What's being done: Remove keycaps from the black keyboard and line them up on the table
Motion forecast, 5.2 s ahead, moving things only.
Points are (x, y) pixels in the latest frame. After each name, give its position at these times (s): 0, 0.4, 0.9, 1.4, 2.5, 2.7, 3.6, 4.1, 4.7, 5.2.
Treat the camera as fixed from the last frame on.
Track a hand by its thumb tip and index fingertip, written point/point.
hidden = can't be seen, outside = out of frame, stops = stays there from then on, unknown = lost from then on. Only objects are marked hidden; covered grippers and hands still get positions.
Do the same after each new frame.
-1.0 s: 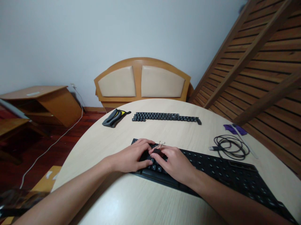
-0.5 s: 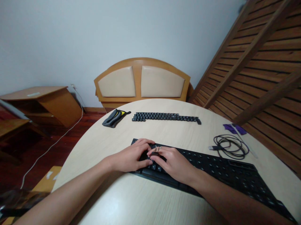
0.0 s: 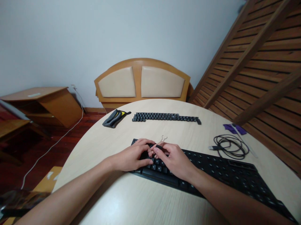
black keycap puller with wire prongs: (159, 148) (161, 143) (154, 155) (156, 157) (165, 139) (164, 139) (162, 140) (161, 141) stops
black keycap: hidden hidden hidden (152, 159) (148, 149) (148, 145) (142, 135) (146, 119) stops
left hand: (152, 163)/(153, 159) (153, 163)/(153, 158) (152, 162)/(154, 157) (153, 162)/(152, 159) (149, 151)/(146, 149) (148, 146)/(150, 143) (143, 136)/(145, 134) (147, 120)/(149, 119) stops
right hand: (154, 148)/(150, 154) (155, 143)/(155, 145) (151, 159)/(148, 158) (153, 160)/(150, 162) (158, 143)/(157, 144) (158, 143)/(157, 145) (156, 144)/(155, 147) (156, 145)/(155, 147) stops

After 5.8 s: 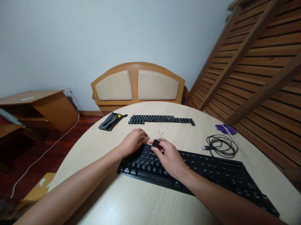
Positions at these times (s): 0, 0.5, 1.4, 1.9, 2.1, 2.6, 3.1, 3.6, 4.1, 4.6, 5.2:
black keycap puller with wire prongs: (156, 143) (156, 143) (155, 147) (154, 149) (153, 150) (150, 152) (152, 151) (152, 153) (154, 149) (158, 144) (159, 142)
left hand: (145, 137)/(149, 138) (150, 154)/(154, 146) (145, 161)/(151, 155) (150, 165)/(154, 153) (150, 164)/(153, 153) (150, 164)/(151, 155) (150, 164)/(152, 155) (150, 164)/(150, 156) (150, 164)/(148, 158) (150, 164)/(150, 158) (149, 164)/(150, 160)
right hand: (153, 147)/(148, 144) (153, 148)/(151, 145) (151, 151)/(148, 149) (149, 153)/(146, 153) (148, 154)/(145, 153) (148, 157)/(142, 153) (148, 154)/(144, 155) (149, 156)/(146, 158) (150, 152)/(148, 155) (152, 147)/(151, 148) (153, 146)/(152, 146)

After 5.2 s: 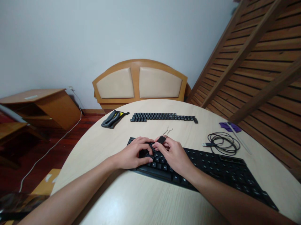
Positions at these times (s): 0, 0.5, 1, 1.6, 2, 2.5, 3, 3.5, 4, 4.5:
black keycap: hidden hidden hidden hidden hidden hidden (150, 154) (150, 152) (148, 147) (150, 146)
left hand: (152, 161)/(152, 157) (152, 160)/(152, 157) (152, 160)/(152, 157) (152, 158)/(152, 156) (152, 158)/(151, 156) (152, 158)/(152, 156) (152, 158)/(152, 156) (151, 156)/(151, 154) (150, 149)/(151, 146) (150, 148)/(154, 146)

